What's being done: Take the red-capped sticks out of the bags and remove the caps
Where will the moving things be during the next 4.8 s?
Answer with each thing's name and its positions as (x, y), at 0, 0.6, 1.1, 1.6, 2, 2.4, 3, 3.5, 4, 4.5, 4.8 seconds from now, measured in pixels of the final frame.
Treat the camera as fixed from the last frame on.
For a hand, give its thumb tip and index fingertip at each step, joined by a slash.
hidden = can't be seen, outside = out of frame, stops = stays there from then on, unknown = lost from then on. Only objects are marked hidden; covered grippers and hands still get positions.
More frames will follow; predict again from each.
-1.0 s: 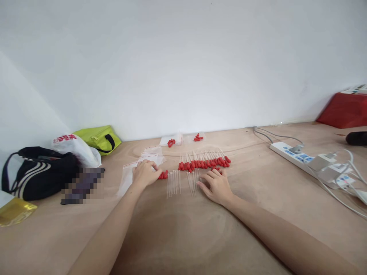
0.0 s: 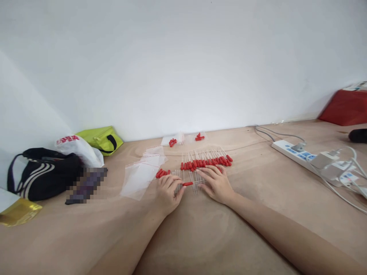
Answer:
red rubber cap: (187, 184) (191, 188) (192, 192) (184, 191) (153, 170) (157, 169) (157, 173) stops
clear dropper stick: (198, 182) (199, 188) (199, 191) (203, 185) (208, 170) (202, 179) (201, 182) hidden hidden hidden hidden
red rubber cap: (182, 167) (182, 167) (182, 167) (182, 167) (182, 167) (182, 167) (182, 167) (186, 165) (185, 180) (193, 184) (193, 186)
clear dropper stick: hidden hidden hidden hidden hidden hidden hidden (186, 157) (197, 175) (201, 183) (200, 185)
left hand: (183, 186)/(183, 186) (192, 189)/(194, 190) (191, 191)/(192, 195) (184, 191)/(186, 194) (154, 174)/(156, 169) (156, 170)/(155, 171) (163, 169)/(162, 170) (190, 164)/(187, 167) (182, 182)/(181, 182) (190, 185)/(189, 184) (195, 187)/(196, 185)
right hand: (200, 184)/(196, 172) (199, 188)/(197, 188) (201, 190)/(199, 191) (207, 185)/(204, 187) (213, 174)/(208, 172) (208, 177)/(206, 177) (204, 179)/(206, 177) (209, 174)/(208, 176) (203, 184)/(202, 167) (201, 183)/(199, 182) (200, 185)/(198, 186)

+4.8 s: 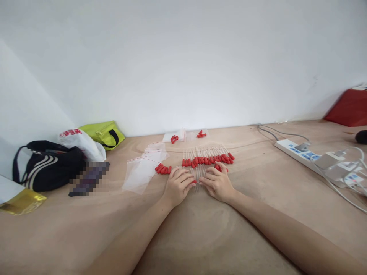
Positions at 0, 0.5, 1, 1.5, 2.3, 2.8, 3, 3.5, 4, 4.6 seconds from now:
red rubber cap: (194, 182) (194, 184) (190, 183) (153, 163) (156, 165) stops
clear dropper stick: (200, 182) (200, 184) (200, 183) (210, 167) (204, 176) hidden hidden hidden hidden hidden
red rubber cap: (184, 163) (184, 163) (184, 163) (184, 163) (184, 163) (178, 158) (180, 164) (192, 182) (192, 184) (193, 187)
clear dropper stick: hidden hidden hidden hidden hidden (180, 152) (187, 159) (200, 181) (199, 185) (199, 188)
left hand: (195, 183)/(196, 181) (194, 184)/(193, 187) (189, 182)/(190, 185) (153, 164)/(152, 158) (177, 165)/(175, 166) (180, 158)/(177, 162) (178, 166)/(177, 169) (190, 184)/(189, 185) (192, 184)/(194, 182) (192, 186)/(192, 190)
right hand: (201, 182)/(198, 182) (202, 183)/(201, 185) (204, 182)/(203, 183) (214, 170)/(209, 168) (205, 177)/(206, 173) (208, 173)/(208, 173) (209, 174)/(207, 165) (200, 184)/(198, 179) (200, 185)/(197, 183) (202, 186)/(201, 188)

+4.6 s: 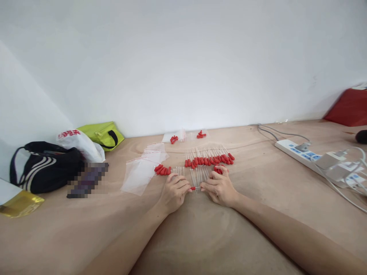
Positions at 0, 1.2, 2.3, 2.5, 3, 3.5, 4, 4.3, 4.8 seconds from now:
red rubber cap: (193, 189) (152, 171) (151, 172) (151, 172) (151, 172) (151, 172) (151, 172) (151, 172) hidden
clear dropper stick: (199, 189) (206, 178) hidden hidden hidden hidden hidden hidden hidden
red rubber cap: (189, 163) (189, 163) (191, 162) (188, 168) (192, 183) (194, 186) (194, 190) (194, 190) (167, 171)
clear dropper stick: hidden hidden (192, 153) (197, 159) (203, 183) (200, 186) (201, 190) (201, 190) (208, 175)
left hand: (192, 188)/(192, 191) (147, 168)/(150, 165) (193, 162)/(191, 164) (184, 172)/(183, 172) (187, 184)/(188, 184) (194, 187)/(196, 185) (194, 189)/(193, 192) (194, 189)/(194, 193) (163, 175)/(167, 169)
right hand: (202, 188)/(201, 189) (207, 178)/(209, 175) (217, 169)/(215, 171) (214, 171)/(214, 162) (205, 184)/(202, 178) (203, 186)/(202, 185) (205, 188)/(205, 189) (205, 189)/(206, 190) (212, 176)/(208, 173)

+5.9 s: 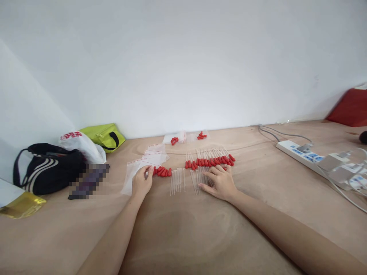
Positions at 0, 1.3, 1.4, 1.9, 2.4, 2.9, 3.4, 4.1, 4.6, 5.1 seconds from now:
red rubber cap: (190, 164) (187, 182) (189, 183) (193, 186) (193, 190) (193, 190) (181, 184) (152, 170) (151, 171) (151, 173)
clear dropper stick: hidden (197, 179) (200, 181) (200, 186) (199, 189) (200, 190) (205, 182) (206, 172) (205, 177) hidden
left hand: (151, 167)/(152, 167) (182, 185)/(183, 184) (185, 185)/(186, 184) (194, 189)/(196, 183) (193, 189)/(193, 192) (192, 190)/(192, 193) (182, 184)/(184, 183) (155, 168)/(153, 168) (151, 168)/(149, 166) (189, 165)/(184, 167)
right hand: (201, 184)/(203, 176) (204, 185)/(200, 173) (203, 186)/(199, 177) (202, 186)/(199, 184) (204, 188)/(203, 189) (204, 189)/(204, 190) (209, 184)/(207, 183) (208, 174)/(204, 171) (203, 179)/(205, 172) (208, 174)/(213, 181)

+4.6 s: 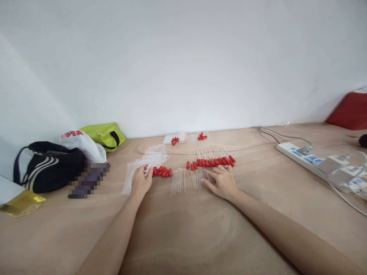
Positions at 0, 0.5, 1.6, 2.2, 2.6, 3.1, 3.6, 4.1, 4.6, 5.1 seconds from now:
red rubber cap: (188, 165) (188, 164) (193, 184) (194, 188) (194, 189) (194, 188) (192, 187) (151, 164) (152, 172) (152, 173)
clear dropper stick: hidden (189, 155) (202, 184) (201, 188) (201, 189) (200, 188) (200, 187) (205, 172) (195, 177) (192, 180)
left hand: (151, 167)/(149, 166) (190, 166)/(184, 167) (190, 186)/(190, 184) (193, 188)/(194, 189) (192, 188)/(193, 191) (191, 187)/(194, 189) (189, 187)/(192, 189) (152, 167)/(152, 162) (157, 167)/(155, 165) (182, 187)/(182, 178)
right hand: (203, 179)/(205, 173) (208, 175)/(213, 182) (202, 184)/(199, 182) (203, 186)/(201, 186) (204, 187)/(202, 188) (204, 188)/(203, 188) (205, 187)/(204, 188) (210, 179)/(203, 173) (199, 173)/(196, 173) (186, 195)/(193, 179)

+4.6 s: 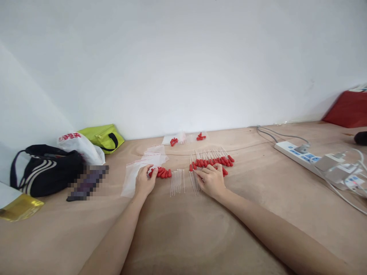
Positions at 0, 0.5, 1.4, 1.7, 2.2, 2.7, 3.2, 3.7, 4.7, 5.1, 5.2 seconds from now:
red rubber cap: hidden (202, 163) (201, 163) (198, 173) (182, 180) (191, 186) (178, 183) (167, 172) (167, 174) hidden hidden
clear dropper stick: hidden hidden (197, 155) (191, 162) (194, 174) (199, 185) (206, 181) (213, 176) (213, 179) hidden hidden
red-capped clear stick: (191, 168) (191, 168) (191, 168) (191, 168) (191, 168) (191, 168) (191, 168) (191, 168) (191, 165) (182, 168) (182, 176)
left hand: (156, 169)/(154, 166) (181, 188)/(182, 179) (187, 190)/(187, 180) (188, 184)/(191, 181) (187, 180)/(184, 181) (194, 187)/(193, 186) (180, 184)/(181, 186) (169, 173)/(170, 168) (192, 166)/(189, 168) (179, 171)/(179, 171) (178, 179)/(179, 178)
right hand: (198, 174)/(195, 173) (186, 195)/(192, 180) (202, 161)/(203, 163) (200, 177)/(199, 174) (204, 185)/(202, 176) (202, 185)/(200, 185) (210, 182)/(209, 183) (218, 175)/(215, 176) (216, 172)/(216, 174) (219, 171)/(217, 168) (214, 175)/(213, 165)

